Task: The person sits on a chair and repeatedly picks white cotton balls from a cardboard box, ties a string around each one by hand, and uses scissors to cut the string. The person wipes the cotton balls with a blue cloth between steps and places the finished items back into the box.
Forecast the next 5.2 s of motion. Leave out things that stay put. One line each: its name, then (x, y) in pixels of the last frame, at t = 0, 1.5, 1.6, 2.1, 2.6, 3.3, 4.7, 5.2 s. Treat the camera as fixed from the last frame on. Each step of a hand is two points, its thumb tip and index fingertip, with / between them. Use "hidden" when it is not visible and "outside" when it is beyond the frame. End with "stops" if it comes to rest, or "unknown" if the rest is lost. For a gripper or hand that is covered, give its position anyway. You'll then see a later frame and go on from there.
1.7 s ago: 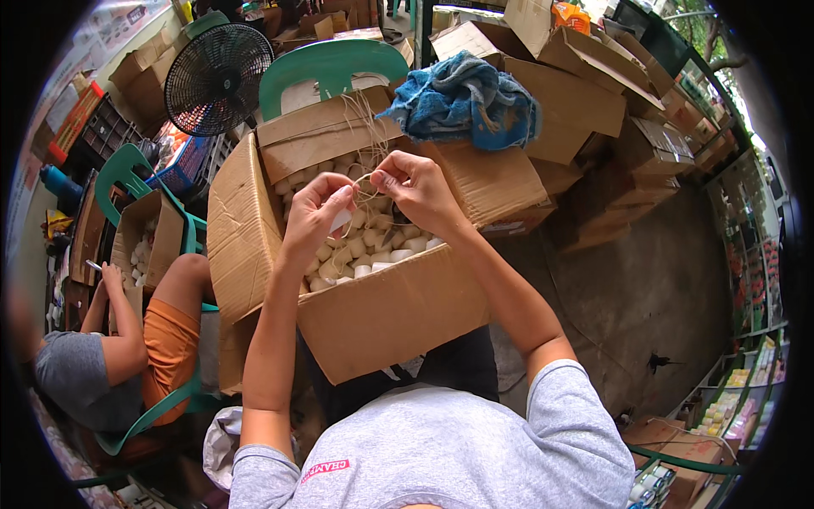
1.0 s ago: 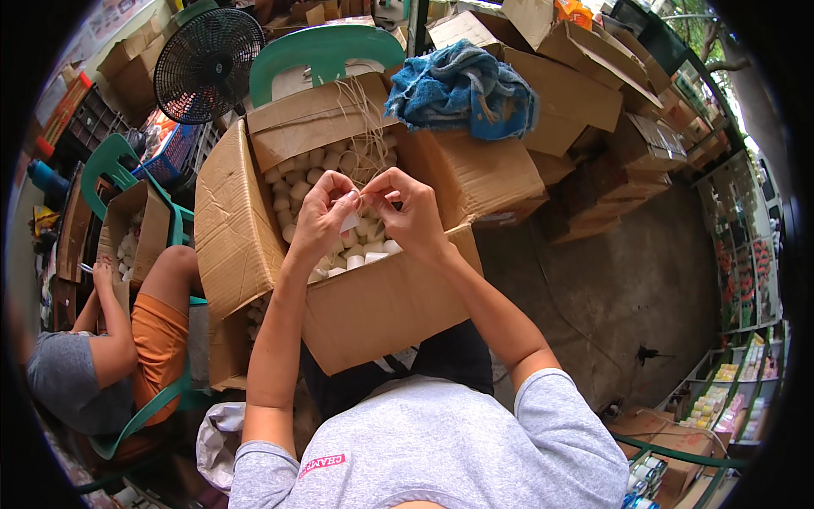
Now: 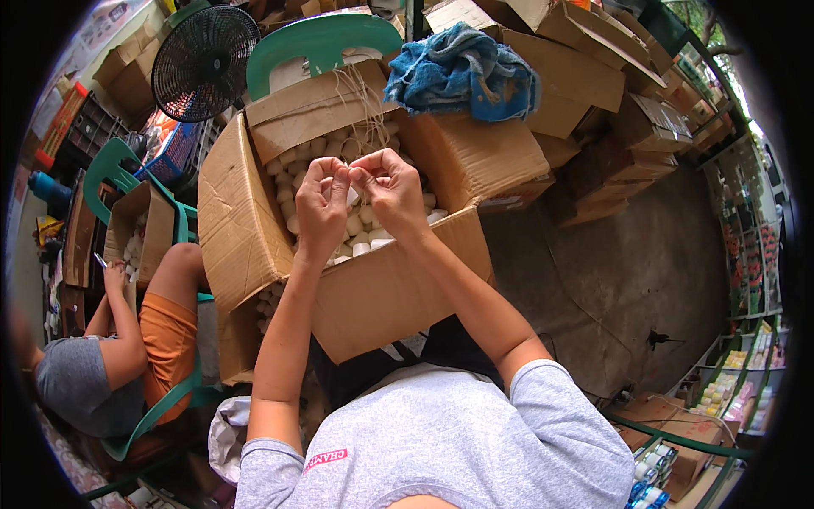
small white cylindrical candle: (351, 195) (278, 120) (280, 122) (261, 153) (298, 152) (376, 192) (338, 203) (346, 211)
blue-handled scissors: hidden (393, 185) (397, 189) (438, 162) (367, 139) (385, 135) (499, 141) (459, 175)
long white string: (370, 130) (355, 159) (361, 153) (378, 144) (390, 119) (394, 146) (368, 164) (373, 142)
left hand: (345, 168)/(345, 172) (282, 118)/(297, 103) (272, 123)/(299, 111) (241, 154)/(278, 140) (280, 154)/(310, 134) (389, 200)/(382, 178) (351, 217)/(345, 188) (356, 222)/(351, 191)
right hand: (353, 172)/(354, 170) (378, 168)/(373, 167) (409, 182)/(399, 183) (466, 161)/(474, 149) (346, 166)/(342, 168) (399, 171)/(407, 163) (425, 181)/(432, 141) (393, 222)/(388, 197)

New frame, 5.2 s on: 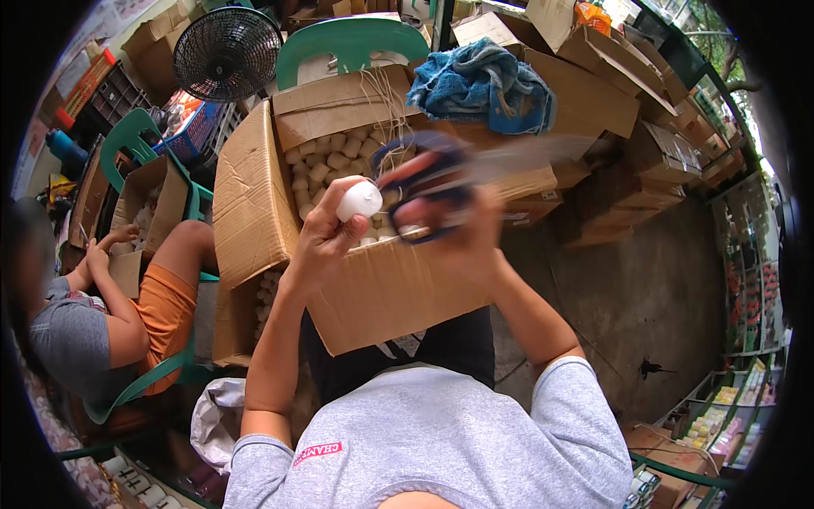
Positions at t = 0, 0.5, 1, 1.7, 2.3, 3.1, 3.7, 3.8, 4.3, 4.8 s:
small white cylindrical candle: (360, 201) (351, 207) (277, 179) (279, 175) (370, 207) hidden hidden hidden hidden hidden
small white cylindrical candle: hidden hidden hidden hidden hidden hidden hidden hidden (409, 171) (376, 172)
blue-handled scissors: (468, 174) (424, 196) (397, 200) (334, 225) (380, 206) (417, 193) stops
long white string: (392, 140) (396, 137) (368, 188) (371, 163) (382, 132) (361, 176) (367, 154) (366, 153) (378, 142) (385, 134)
left hand: (368, 212)/(366, 183) (365, 217)/(361, 191) (270, 188)/(289, 158) (263, 196)/(283, 153) (383, 218)/(371, 187) (312, 196)/(320, 198) (328, 207)/(334, 218) (332, 208)/(336, 215) (349, 184)/(355, 183) (362, 165)/(377, 177)
right hand: (404, 211)/(402, 189) (386, 229)/(388, 198) (389, 243)/(379, 212) (357, 220)/(329, 263) (363, 191)/(363, 197) (433, 129)/(416, 131) (407, 179)/(400, 169) (408, 180)/(400, 169) (402, 177)/(405, 162) (529, 114)/(544, 121)

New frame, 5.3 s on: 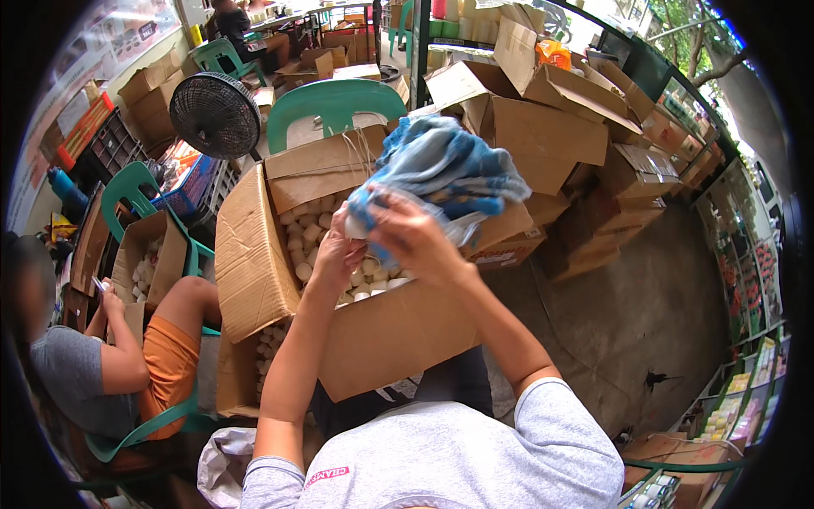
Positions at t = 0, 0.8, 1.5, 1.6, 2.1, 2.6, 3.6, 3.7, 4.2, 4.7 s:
small white cylindrical candle: (352, 225) hidden hidden (387, 226) (376, 219) (361, 220) (312, 240) (315, 239) (320, 244) (332, 246)
blue cloth: (439, 181) (409, 223) (392, 238) (393, 241) (400, 247) (412, 148) (404, 166) stops
long white string: (361, 160) (360, 169) (368, 171) (369, 174) (367, 175) (351, 160) (347, 249) (343, 251) (347, 250) (348, 221)
left hand: (341, 207)/(359, 222) (355, 208)/(367, 227) (378, 223)/(375, 234) (390, 231)/(387, 235) (386, 229)/(376, 209) (353, 217)/(353, 206) (302, 230)/(315, 229) (298, 232)/(320, 228) (300, 238)/(320, 234) (316, 242)/(324, 235)
right hand: (378, 225)/(376, 206) (376, 220)/(374, 209) (392, 210)/(390, 214) (401, 204)/(398, 208) (391, 211)/(381, 211) (442, 69)/(457, 58) (352, 249)/(360, 245) (353, 252)/(362, 249) stops

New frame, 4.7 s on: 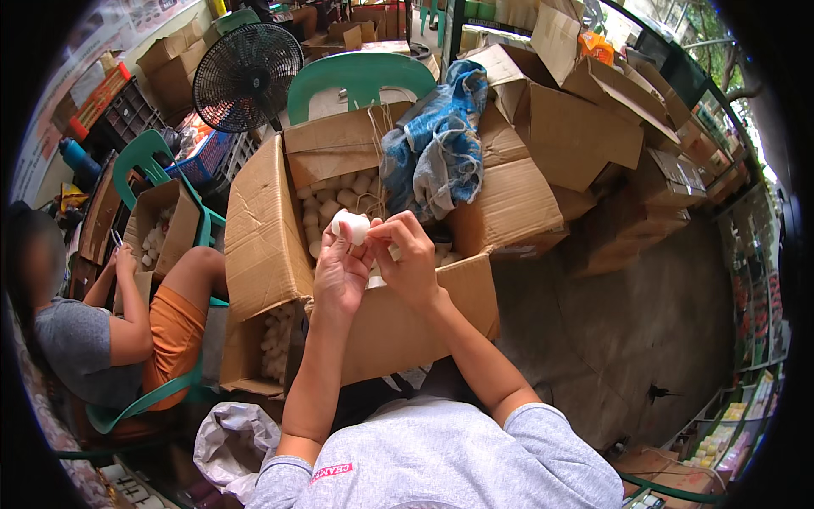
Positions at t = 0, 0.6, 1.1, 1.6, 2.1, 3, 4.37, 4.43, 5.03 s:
small white cylindrical candle: (351, 227) (364, 239) (368, 257) (365, 253) (367, 261) (344, 244) (359, 249) (359, 249) (306, 169)
left hand: (334, 221)/(343, 214) (376, 250)/(365, 215) (379, 262)/(370, 241) (366, 227)/(375, 231) (361, 230)/(362, 231) (362, 227)/(356, 226) (358, 226)/(360, 228) (354, 224)/(356, 227) (303, 177)/(314, 161)
right hand: (374, 238)/(377, 235) (383, 222)/(371, 210) (386, 242)/(390, 239) (382, 240)/(384, 235) (377, 235)/(379, 232) (367, 233)/(367, 228) (370, 234)/(371, 230) (367, 231)/(369, 227) (367, 207)/(355, 201)

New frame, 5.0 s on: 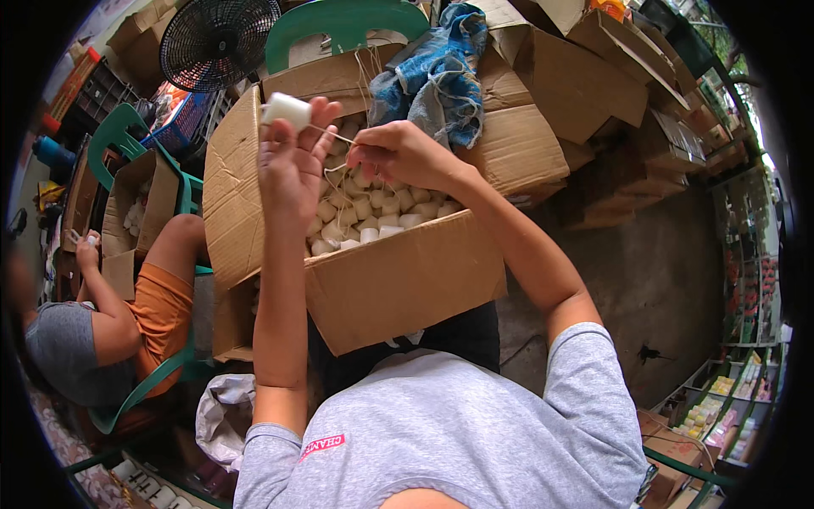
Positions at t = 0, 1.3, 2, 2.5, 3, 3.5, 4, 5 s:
small white cylindrical candle: (287, 113) (332, 205) (350, 213) (342, 225) (245, 180) (252, 192) (414, 169) hidden
blue-handled scissors: hidden (457, 137) (417, 187) (413, 196) (361, 239) (323, 236) (439, 140) (443, 198)
long white string: (346, 143) (359, 158) (371, 145) (372, 148) (367, 162) (358, 162) (366, 153) (341, 164)
left hand: (284, 123)/(296, 105) (338, 210)/(338, 194) (352, 221)/(350, 197) (351, 231)/(349, 206) (238, 189)/(251, 155) (254, 206)/(252, 170) (396, 217)/(370, 170) (283, 193)/(277, 194)
right hand: (358, 152)/(344, 146) (452, 156)/(442, 145) (391, 218)/(385, 187) (383, 230)/(382, 198) (363, 274)/(357, 275) (345, 227)/(328, 267) (403, 166)/(413, 161) (398, 183)/(394, 175)

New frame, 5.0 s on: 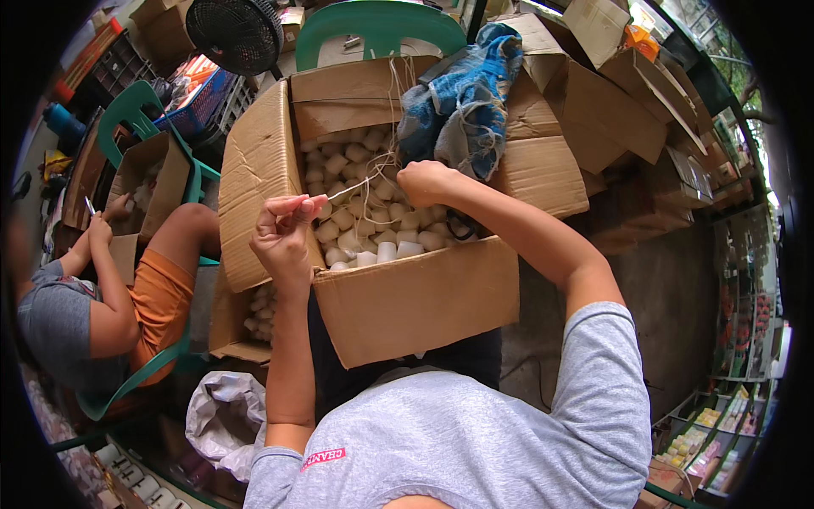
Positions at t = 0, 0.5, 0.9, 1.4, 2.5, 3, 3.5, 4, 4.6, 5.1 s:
small white cylindrical candle: hidden (399, 191) (421, 132) hidden hidden (401, 151) (394, 145) (389, 163) (373, 141) (360, 124)
blue cloth: (462, 106) (462, 106) (461, 116) (406, 129) (417, 140) (429, 149) (446, 141) (412, 173) (406, 174) (457, 158)
long white string: (373, 178) (378, 165) (394, 195) (368, 222) (414, 64) (411, 67) (412, 89) (417, 95) (419, 98) (401, 145)
left hand: (310, 201)/(303, 201) (357, 169)/(359, 165) (405, 115)/(427, 139) (378, 116)/(390, 139) (404, 134)/(388, 120) (397, 131)/(386, 139) (375, 116)/(394, 141) (375, 126)/(385, 144) (371, 123)/(384, 145) (336, 113)/(371, 144)
right hand: (419, 199)/(416, 191) (410, 197)/(408, 179) (484, 51)/(511, 46) (398, 144)/(389, 112) (416, 128)/(408, 118) (409, 118)/(402, 134) (461, 88)/(454, 87) (407, 128)/(402, 133) (406, 140)/(407, 138) (387, 158)/(393, 135)

